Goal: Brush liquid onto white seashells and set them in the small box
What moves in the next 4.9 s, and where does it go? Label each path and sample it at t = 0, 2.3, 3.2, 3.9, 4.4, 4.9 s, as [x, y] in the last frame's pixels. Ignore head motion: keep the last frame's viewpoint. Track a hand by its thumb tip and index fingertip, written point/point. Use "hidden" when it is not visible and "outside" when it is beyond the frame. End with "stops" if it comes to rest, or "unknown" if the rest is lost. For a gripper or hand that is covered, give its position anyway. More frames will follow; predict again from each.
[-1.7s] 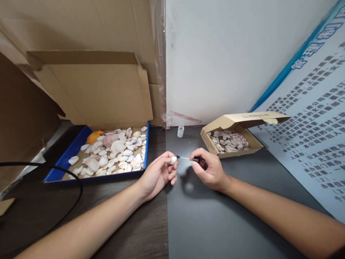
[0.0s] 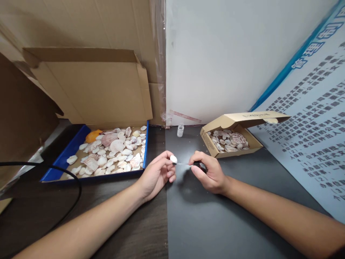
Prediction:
small brush with black cap handle: [192, 165] [190, 157] [189, 157] [189, 158] [190, 158] [195, 153]
small white seashell: [173, 159] [121, 125] hidden hidden hidden hidden
small white seashell: hidden hidden hidden [128, 127] [147, 120] [173, 160]
left hand: [175, 162]/[172, 161] [117, 128]/[122, 127] [129, 132]/[126, 135] [126, 131]/[127, 134] [150, 121]/[153, 123] [177, 162]/[177, 160]
right hand: [191, 165]/[190, 166] [192, 154]/[188, 155] [190, 156]/[187, 158] [190, 156]/[187, 158] [192, 156]/[188, 158] [197, 155]/[194, 154]

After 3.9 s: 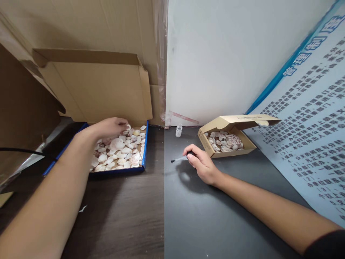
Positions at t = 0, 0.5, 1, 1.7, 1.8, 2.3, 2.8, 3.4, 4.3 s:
small brush with black cap handle: [186, 157] [187, 156] [192, 152] [188, 156] [186, 160] stops
small white seashell: [128, 127] [147, 120] [171, 158] stops
left hand: [127, 130]/[127, 133] [150, 121]/[153, 123] [175, 160]/[175, 159] [175, 163]/[172, 159] [175, 163]/[171, 163] [175, 165]/[167, 166] [173, 162]/[168, 165] stops
right hand: [187, 154]/[184, 157] [189, 155]/[185, 156] [194, 154]/[191, 152] [187, 161]/[185, 159] [186, 163]/[184, 162] [186, 163]/[184, 161] [185, 163]/[182, 161] [186, 163]/[183, 161] [183, 165]/[181, 163]

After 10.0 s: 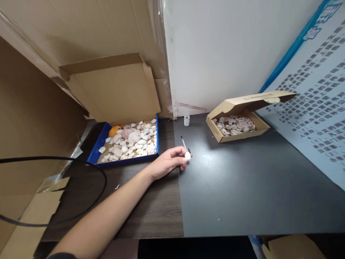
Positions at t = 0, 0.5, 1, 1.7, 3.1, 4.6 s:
small brush with black cap handle: [187, 148] [186, 147] [184, 144] [198, 135] [199, 140] [201, 140]
small white seashell: [188, 155] [187, 156] [186, 152] [185, 138] [186, 141] [188, 143]
left hand: [189, 161]/[186, 159] [188, 161]/[185, 159] [188, 157]/[185, 155] [188, 140]/[185, 141] [191, 143]/[186, 145] [193, 145]/[187, 147]

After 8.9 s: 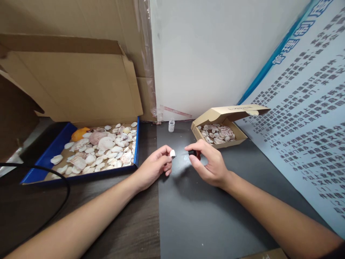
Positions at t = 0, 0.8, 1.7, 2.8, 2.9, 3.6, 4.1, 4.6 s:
small white seashell: [172, 153] [172, 153] [173, 155] [172, 155] [172, 156] [172, 155] [171, 157] [170, 160]
left hand: [175, 159]/[171, 157] [174, 157]/[171, 157] [176, 157]/[170, 159] [176, 158]/[170, 159] [175, 159]/[170, 159] [174, 160]/[170, 159] [173, 160]/[170, 159] [171, 163]/[168, 165]

